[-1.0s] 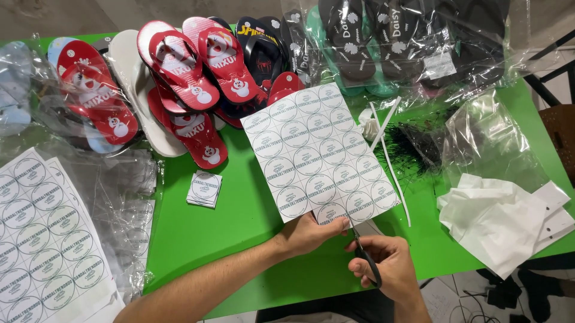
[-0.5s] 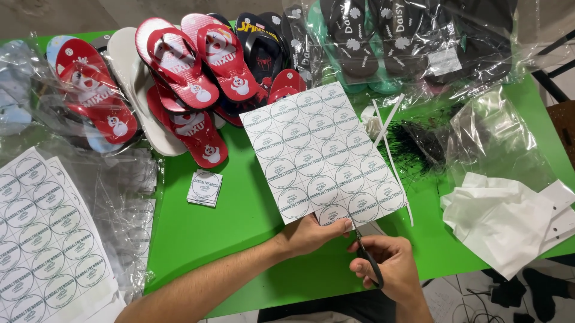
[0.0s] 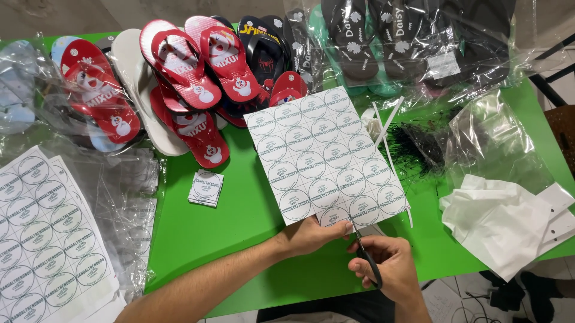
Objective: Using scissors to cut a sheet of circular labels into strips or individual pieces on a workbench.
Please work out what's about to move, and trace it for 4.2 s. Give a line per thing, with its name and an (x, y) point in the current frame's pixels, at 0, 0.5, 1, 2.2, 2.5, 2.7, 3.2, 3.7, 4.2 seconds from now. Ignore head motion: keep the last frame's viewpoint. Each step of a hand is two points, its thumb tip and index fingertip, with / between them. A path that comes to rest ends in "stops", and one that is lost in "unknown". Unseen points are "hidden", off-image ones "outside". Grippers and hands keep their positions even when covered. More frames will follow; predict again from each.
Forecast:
sheet of circular labels: (325, 161) (329, 162) (331, 164) (333, 166) (331, 167) (332, 167) (332, 169) (333, 170) (341, 173)
left hand: (351, 224)/(347, 237) (353, 226)/(348, 238) (354, 227)/(352, 236) (357, 232)/(353, 242) (357, 234)/(354, 245) (358, 235)/(353, 245) stops

